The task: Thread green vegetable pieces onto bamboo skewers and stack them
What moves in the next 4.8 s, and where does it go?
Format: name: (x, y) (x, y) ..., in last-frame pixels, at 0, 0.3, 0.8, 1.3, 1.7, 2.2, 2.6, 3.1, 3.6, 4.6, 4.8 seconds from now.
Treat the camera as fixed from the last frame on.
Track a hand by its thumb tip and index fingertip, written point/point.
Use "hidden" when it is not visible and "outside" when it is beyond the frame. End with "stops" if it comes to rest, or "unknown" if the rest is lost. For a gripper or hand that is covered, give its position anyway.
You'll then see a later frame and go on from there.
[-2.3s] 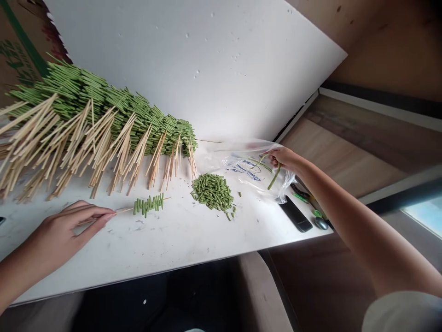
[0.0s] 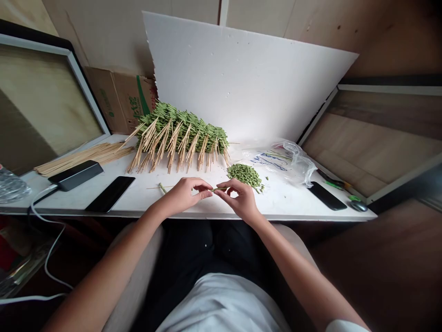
long green bean: (206, 190) (205, 191) (201, 190) (199, 194) (197, 194) (189, 183) (195, 185) (198, 191) (199, 192) (204, 192) (206, 196)
short green bean piece: hidden hidden hidden hidden hidden (230, 180) (227, 188) hidden hidden hidden hidden
left hand: (215, 193)/(213, 191) (215, 193)/(216, 194) (215, 194)/(216, 192) (215, 198)/(218, 203) (214, 194)/(216, 199) (202, 181)/(205, 181) (208, 186)/(212, 181) (213, 193)/(215, 180) (215, 193)/(216, 195) (218, 193)/(218, 193) (218, 194)/(219, 201)
right hand: (217, 192)/(217, 187) (218, 194)/(222, 184) (217, 194)/(217, 191) (217, 200)/(219, 199) (217, 192)/(219, 193) (227, 179)/(229, 180) (224, 185)/(226, 187) (215, 192)/(216, 189) (215, 193)/(215, 193) (220, 193)/(217, 191) (222, 192)/(218, 195)

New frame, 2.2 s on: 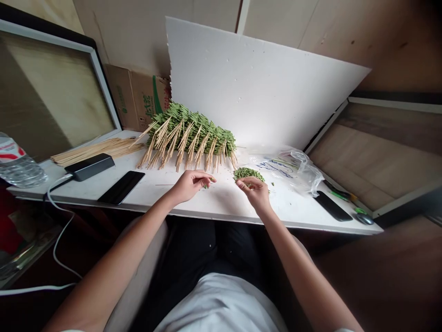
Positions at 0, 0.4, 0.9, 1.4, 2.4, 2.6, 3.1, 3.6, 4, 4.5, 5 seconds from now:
long green bean: (200, 183) (205, 186) (208, 191) (208, 193) (213, 192) (215, 196) (212, 194) (205, 185) (210, 188) (214, 193) (213, 194)
short green bean piece: (239, 183) (234, 191) hidden hidden hidden hidden hidden (234, 195) (234, 195) hidden hidden
left hand: (213, 181)/(215, 183) (218, 187)/(221, 183) (222, 195)/(224, 182) (224, 195)/(225, 197) (227, 195)/(227, 195) (227, 195)/(227, 203) (225, 193)/(226, 198) (217, 185)/(219, 185) (222, 190)/(223, 180) (224, 196)/(226, 183) (225, 196)/(226, 196)
right hand: (237, 182)/(237, 183) (232, 187)/(233, 190) (224, 193)/(224, 190) (224, 195)/(224, 195) (230, 195)/(227, 193) (232, 194)/(228, 197) (231, 191)/(229, 193) (244, 180)/(242, 180) (235, 190)/(234, 188) (228, 194)/(226, 191) (226, 198)/(225, 194)

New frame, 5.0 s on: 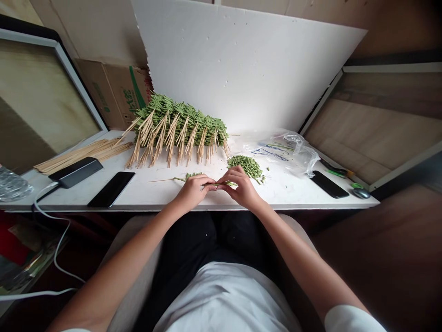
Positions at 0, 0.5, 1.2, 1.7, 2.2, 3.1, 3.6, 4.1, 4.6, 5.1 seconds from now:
left hand: (217, 185)/(218, 185) (215, 186)/(217, 191) (209, 182)/(216, 177) (214, 186)/(216, 173) (215, 185)/(217, 185) (210, 182)/(214, 184) (209, 184)/(217, 181) (215, 184)/(216, 182) (216, 186)/(219, 192) (217, 189)/(221, 191)
right hand: (217, 187)/(216, 184) (220, 186)/(220, 186) (233, 171)/(232, 178) (216, 184)/(215, 182) (217, 186)/(216, 184) (233, 172)/(233, 175) (236, 169)/(232, 176) (219, 182)/(217, 179) (219, 186)/(218, 187) (224, 187)/(222, 187)

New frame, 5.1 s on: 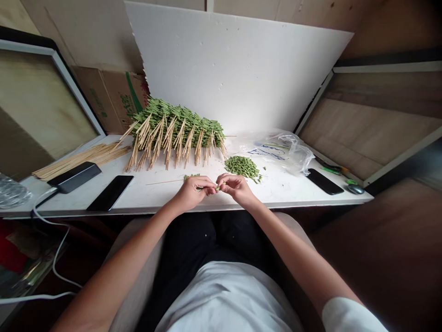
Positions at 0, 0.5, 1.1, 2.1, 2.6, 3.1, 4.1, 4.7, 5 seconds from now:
long green bean: (203, 188) (195, 181) (198, 184) (206, 183) (207, 184) (205, 188) (209, 179) (213, 180) (210, 184)
left hand: (214, 189)/(218, 191) (206, 181)/(210, 183) (207, 183)/(212, 181) (214, 185)/(213, 179) (216, 186)/(215, 184) (217, 189)/(215, 192) (208, 177)/(206, 175) (216, 183)/(214, 180) (217, 186)/(216, 184)
right hand: (220, 186)/(219, 187) (234, 171)/(237, 174) (228, 178)/(227, 179) (218, 183)/(217, 180) (215, 186)/(212, 182) (221, 182)/(220, 185) (221, 179)/(219, 172) (217, 183)/(215, 179) (218, 182)/(215, 183)

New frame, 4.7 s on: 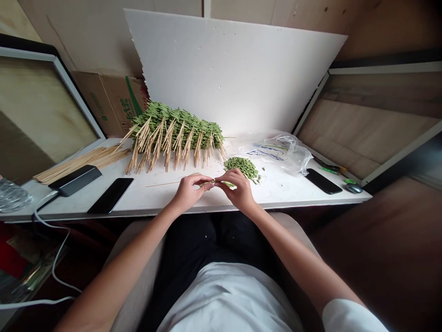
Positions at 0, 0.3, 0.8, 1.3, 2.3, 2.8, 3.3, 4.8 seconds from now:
bamboo skewer threaded with green bean pieces: (173, 183) (173, 183) (173, 183) (173, 183) (192, 167) (212, 170) (191, 179) (186, 187)
long green bean: (212, 182) (209, 186) (191, 179) (213, 185) hidden hidden hidden hidden
left hand: (215, 184)/(213, 181) (216, 187)/(215, 185) (202, 179)/(202, 177) (213, 185)/(215, 183) (178, 172)/(180, 173) (197, 175)/(196, 175) (180, 181)/(179, 183) (211, 178)/(210, 185)
right hand: (216, 184)/(214, 180) (217, 183)/(214, 184) (235, 165)/(233, 161) (216, 186)/(214, 182) (234, 167)/(233, 164) (241, 163)/(239, 163) (235, 168)/(234, 164) (226, 173)/(229, 175)

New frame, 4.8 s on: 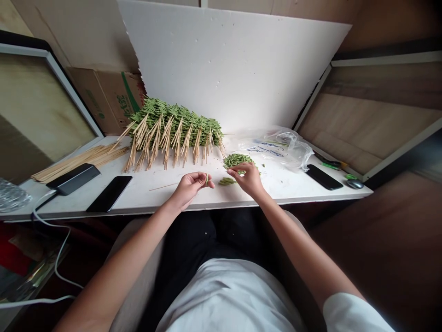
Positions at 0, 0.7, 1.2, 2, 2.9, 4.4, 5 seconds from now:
bamboo skewer threaded with green bean pieces: (182, 184) (182, 182) (180, 182) (204, 165) (209, 169) (202, 166) (202, 168)
left hand: (209, 175)/(209, 182) (216, 178)/(212, 179) (203, 180)/(201, 179) (193, 171)/(189, 170) (194, 174)/(192, 173) (190, 172)/(188, 171) (188, 173)/(187, 172)
right hand: (226, 170)/(228, 172) (222, 174)/(220, 177) (218, 180)/(217, 180) (239, 159)/(235, 160) (239, 159)/(237, 160) (234, 177)/(234, 179) (230, 183)/(229, 178)

